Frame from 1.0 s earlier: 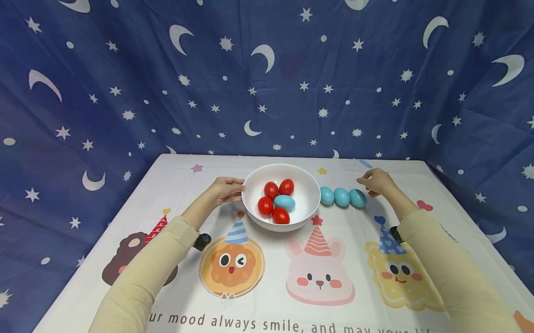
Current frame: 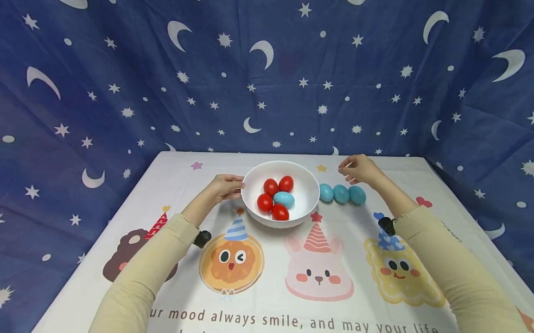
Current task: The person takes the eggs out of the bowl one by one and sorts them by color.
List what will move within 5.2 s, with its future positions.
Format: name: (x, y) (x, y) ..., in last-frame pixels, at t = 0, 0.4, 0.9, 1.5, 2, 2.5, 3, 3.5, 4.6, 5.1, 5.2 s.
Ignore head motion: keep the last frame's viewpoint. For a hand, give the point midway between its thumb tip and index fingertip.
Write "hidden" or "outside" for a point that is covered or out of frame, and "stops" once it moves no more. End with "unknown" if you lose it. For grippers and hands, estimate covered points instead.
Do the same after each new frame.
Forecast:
right hand: (338, 170) (330, 169) (317, 168) (302, 172) (291, 182) (283, 191) (281, 197) (280, 198) (283, 194) (285, 191) (286, 190)

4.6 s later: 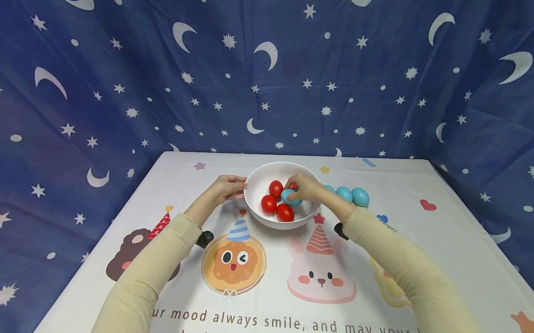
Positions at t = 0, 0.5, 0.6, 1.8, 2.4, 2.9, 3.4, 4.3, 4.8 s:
light blue egg: (290, 197) (293, 194) (294, 194) (323, 182) (351, 182) (369, 185) (376, 188) (377, 194) (378, 196)
right hand: (286, 195) (288, 192) (289, 191) (319, 178) (347, 178) (365, 180) (372, 182) (373, 189) (373, 191)

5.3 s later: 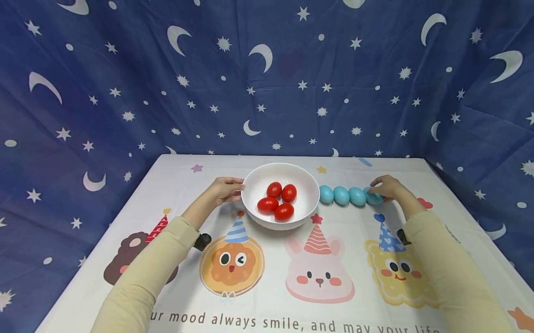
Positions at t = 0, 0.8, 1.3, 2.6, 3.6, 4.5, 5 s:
right hand: (370, 188) (373, 186) (375, 182) (336, 170) (293, 172) (263, 191) (262, 201)

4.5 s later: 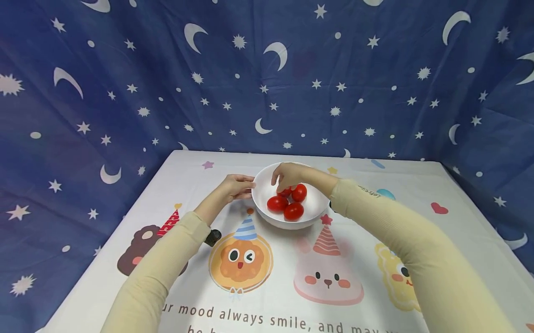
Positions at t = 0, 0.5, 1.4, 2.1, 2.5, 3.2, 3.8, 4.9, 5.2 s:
red egg: (277, 203) (277, 205) (277, 198) (288, 192) (299, 189) (322, 190) (343, 194) (344, 213) (343, 214)
right hand: (274, 189) (273, 199) (274, 197) (285, 188) (295, 185) (320, 186) (339, 190) (342, 207) (339, 209)

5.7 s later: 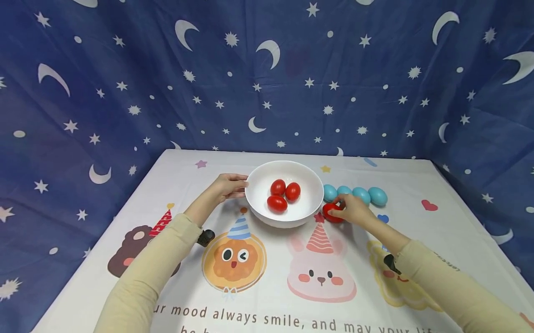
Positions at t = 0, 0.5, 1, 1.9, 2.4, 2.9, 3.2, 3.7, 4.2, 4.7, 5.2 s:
right hand: (331, 208) (333, 207) (336, 197) (311, 181) (289, 181) (276, 184) (271, 184) (269, 193) (271, 202) stops

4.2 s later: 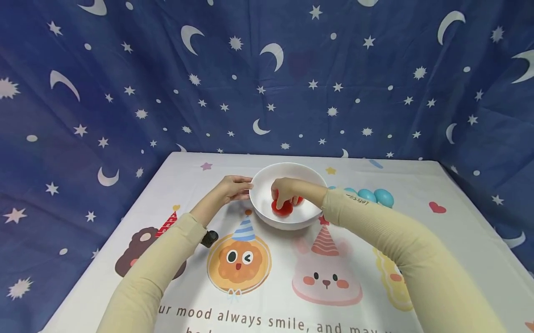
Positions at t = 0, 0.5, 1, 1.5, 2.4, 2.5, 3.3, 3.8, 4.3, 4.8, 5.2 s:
red egg: (282, 208) (281, 209) (281, 205) (281, 202) (284, 197) (285, 197) (299, 195) (309, 196) (327, 197) (346, 202) (355, 203)
right hand: (275, 204) (276, 208) (276, 204) (276, 200) (279, 195) (279, 194) (294, 191) (306, 192) (324, 194) (343, 198) (351, 198)

